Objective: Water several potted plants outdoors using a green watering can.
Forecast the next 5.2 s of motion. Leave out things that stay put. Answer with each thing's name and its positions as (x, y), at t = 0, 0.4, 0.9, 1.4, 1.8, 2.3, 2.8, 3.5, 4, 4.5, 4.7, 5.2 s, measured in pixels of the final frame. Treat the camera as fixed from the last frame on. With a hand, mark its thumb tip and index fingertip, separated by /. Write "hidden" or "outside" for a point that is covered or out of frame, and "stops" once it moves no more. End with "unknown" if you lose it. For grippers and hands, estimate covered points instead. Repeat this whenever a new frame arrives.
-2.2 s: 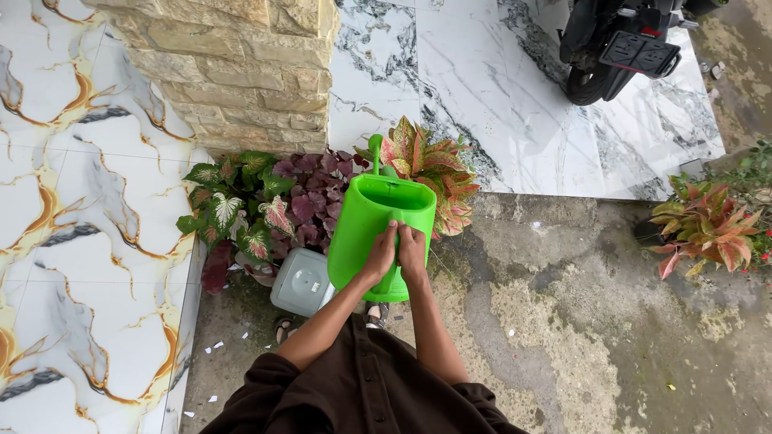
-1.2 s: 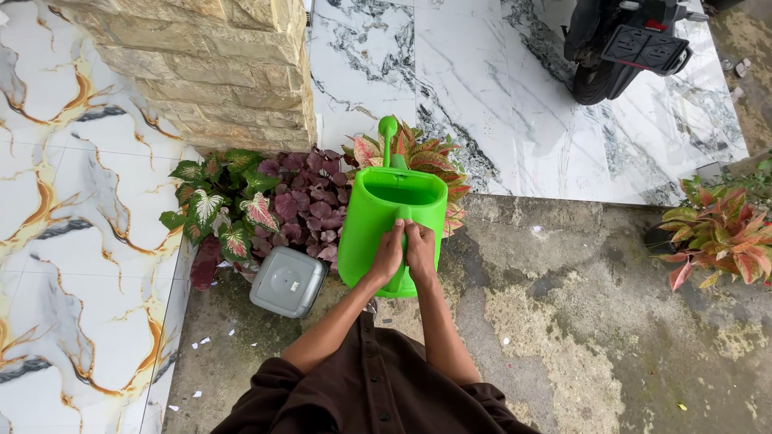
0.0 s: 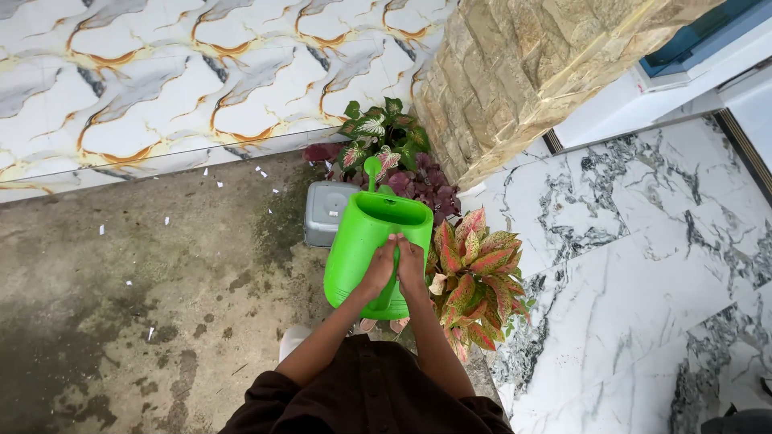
green plastic watering can: (379, 245) (386, 316) (458, 412) (548, 431) outside outside outside (599, 388) (569, 386) (588, 397) (581, 397) (548, 391)
left hand: (391, 235)/(402, 254) (397, 309)/(413, 321) (469, 402)/(481, 404) (558, 421)/(570, 424) (581, 430)/outside outside (579, 427)/outside (607, 379)/(615, 391) (583, 376)/(596, 390) (600, 387)/(607, 402) (592, 386)/(598, 402) (561, 380)/(573, 393)
right hand: (402, 234)/(396, 252) (408, 304)/(406, 327) (481, 397)/(474, 418) (566, 413)/(563, 432) (589, 423)/outside outside (586, 422)/outside (616, 375)/(612, 392) (592, 371)/(583, 384) (611, 388)/(598, 398) (603, 386)/(590, 396) (566, 372)/(560, 390)

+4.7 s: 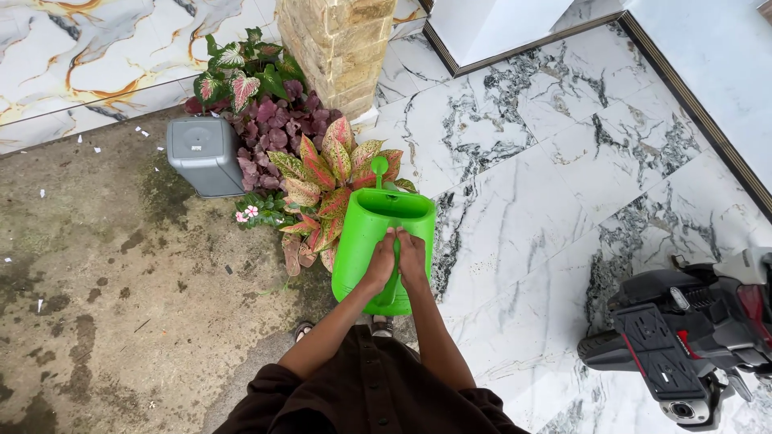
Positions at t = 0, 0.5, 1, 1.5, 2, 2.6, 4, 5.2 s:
green plastic watering can: (384, 242) (348, 241) (384, 237) (371, 240) (341, 246) (358, 241) (357, 244) (352, 260)
left hand: (390, 229)/(405, 246) (355, 226)/(377, 241) (391, 222)/(410, 241) (378, 225)/(397, 240) (344, 230)/(365, 239) (365, 225)/(386, 239) (363, 227)/(385, 241) (362, 246)/(378, 265)
right hand: (402, 227)/(392, 240) (366, 221)/(362, 239) (402, 219)/(396, 235) (389, 221)/(383, 238) (356, 224)/(353, 238) (377, 221)/(372, 237) (376, 222)/(370, 238) (374, 244)/(366, 259)

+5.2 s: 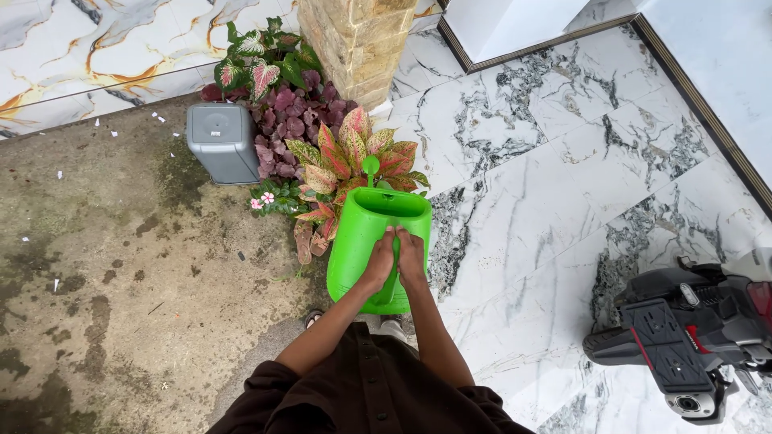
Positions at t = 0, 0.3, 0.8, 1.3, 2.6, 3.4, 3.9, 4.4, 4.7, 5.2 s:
green plastic watering can: (379, 241) (370, 260) (380, 257) (392, 234) (369, 228) (358, 242) (397, 237) (417, 221) (415, 216) (399, 218)
left hand: (389, 227)/(404, 247) (380, 245)/(395, 264) (390, 244)/(404, 263) (398, 218)/(415, 236) (374, 209)/(395, 226) (366, 223)/(384, 240) (407, 220)/(421, 240) (424, 204)/(441, 223) (420, 198)/(438, 214) (400, 201)/(419, 213)
right hand: (402, 226)/(393, 241) (392, 244)/(384, 260) (402, 243)/(394, 256) (409, 215)/(408, 234) (387, 204)/(382, 220) (379, 221)/(371, 237) (419, 219)/(410, 232) (437, 202)/(430, 216) (432, 195)/(428, 210) (412, 194)/(412, 210)

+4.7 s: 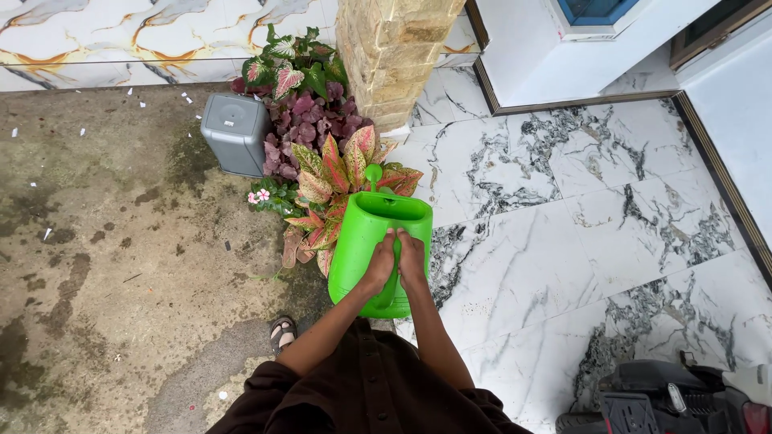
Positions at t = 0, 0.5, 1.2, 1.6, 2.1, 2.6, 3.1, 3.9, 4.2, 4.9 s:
green plastic watering can: (380, 246) (363, 244) (330, 251) (314, 258) (350, 270) (368, 264) (347, 259) (302, 256) (305, 256) (330, 255)
left hand: (389, 229)/(405, 250) (368, 227)/(386, 244) (337, 233)/(355, 254) (325, 240)/(343, 262) (359, 250)/(375, 274) (376, 248)/(392, 270) (354, 241)/(374, 261) (310, 237)/(329, 259) (311, 237)/(333, 254) (332, 239)/(354, 250)
right hand: (402, 228)/(394, 243) (382, 224)/(378, 239) (350, 231)/(343, 248) (339, 238)/(332, 257) (371, 252)/(362, 269) (388, 248)/(381, 267) (367, 240)/(360, 257) (324, 235)/(317, 255) (324, 235)/(319, 252) (345, 235)/(345, 253)

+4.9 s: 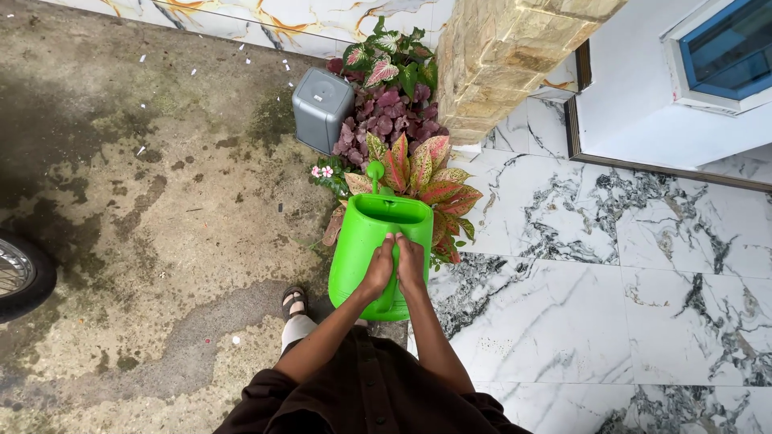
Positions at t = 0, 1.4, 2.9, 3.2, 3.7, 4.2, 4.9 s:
green plastic watering can: (381, 248) (345, 127) outside outside outside (322, 22) (339, 75)
left hand: (388, 234)/(404, 250) (361, 118)/(366, 143) outside/(348, 20) outside/(339, 12) outside/(324, 3) (338, 21)/(328, 48) (350, 79)/(335, 96)
right hand: (400, 234)/(395, 251) (371, 121)/(360, 130) outside outside outside (341, 19)/(328, 23) (353, 75)/(341, 74)

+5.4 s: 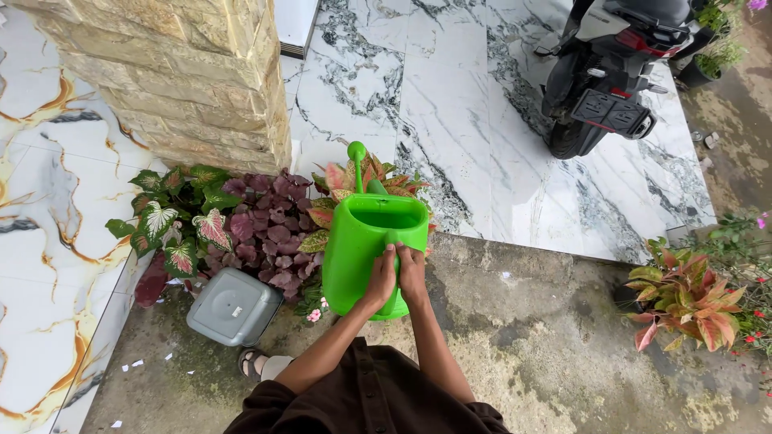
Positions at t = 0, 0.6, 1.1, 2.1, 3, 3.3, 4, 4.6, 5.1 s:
green plastic watering can: (376, 245) (386, 272) (334, 280) (373, 285) (355, 258) (313, 273) (196, 275) (130, 302) (177, 285)
left hand: (391, 246)/(401, 262) (395, 255)/(408, 260) (348, 265)/(361, 286) (391, 267)/(404, 283) (358, 240)/(375, 253) (318, 252)/(335, 268) (210, 252)/(225, 278) (134, 276)/(166, 292) (188, 265)/(211, 287)
right hand: (401, 242)/(395, 255) (406, 254)/(396, 269) (360, 263)/(351, 278) (402, 266)/(391, 280) (368, 234)/(367, 251) (325, 245)/(321, 262) (211, 248)/(208, 268) (142, 268)/(146, 287) (190, 261)/(190, 277)

